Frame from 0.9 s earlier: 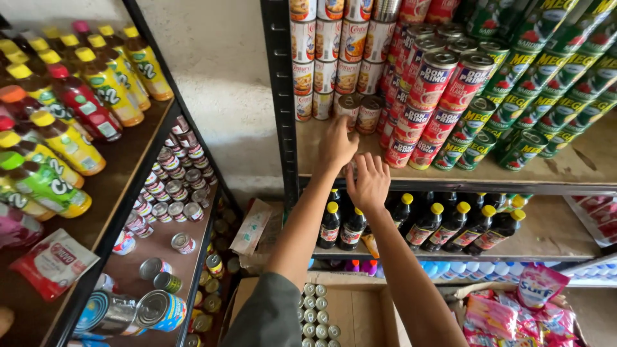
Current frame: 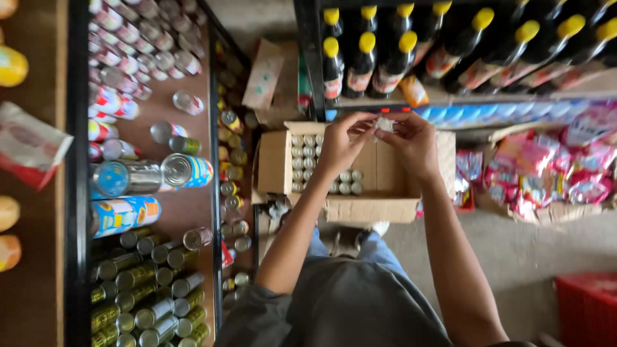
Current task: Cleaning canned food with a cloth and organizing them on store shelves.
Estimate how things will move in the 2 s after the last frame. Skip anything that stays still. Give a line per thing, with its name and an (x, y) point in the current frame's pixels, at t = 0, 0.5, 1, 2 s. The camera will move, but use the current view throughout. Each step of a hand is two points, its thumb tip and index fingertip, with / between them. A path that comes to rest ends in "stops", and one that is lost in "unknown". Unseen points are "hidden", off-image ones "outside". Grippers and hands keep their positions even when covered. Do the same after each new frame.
small white cloth: (385, 124) (391, 172) (387, 175) (418, 161)
left hand: (378, 129)/(379, 115) (368, 185)/(367, 179) (371, 190)/(368, 178) (391, 128)/(395, 112)
right hand: (370, 134)/(382, 114) (385, 173)/(390, 170) (384, 177)/(389, 173) (419, 162)/(417, 150)

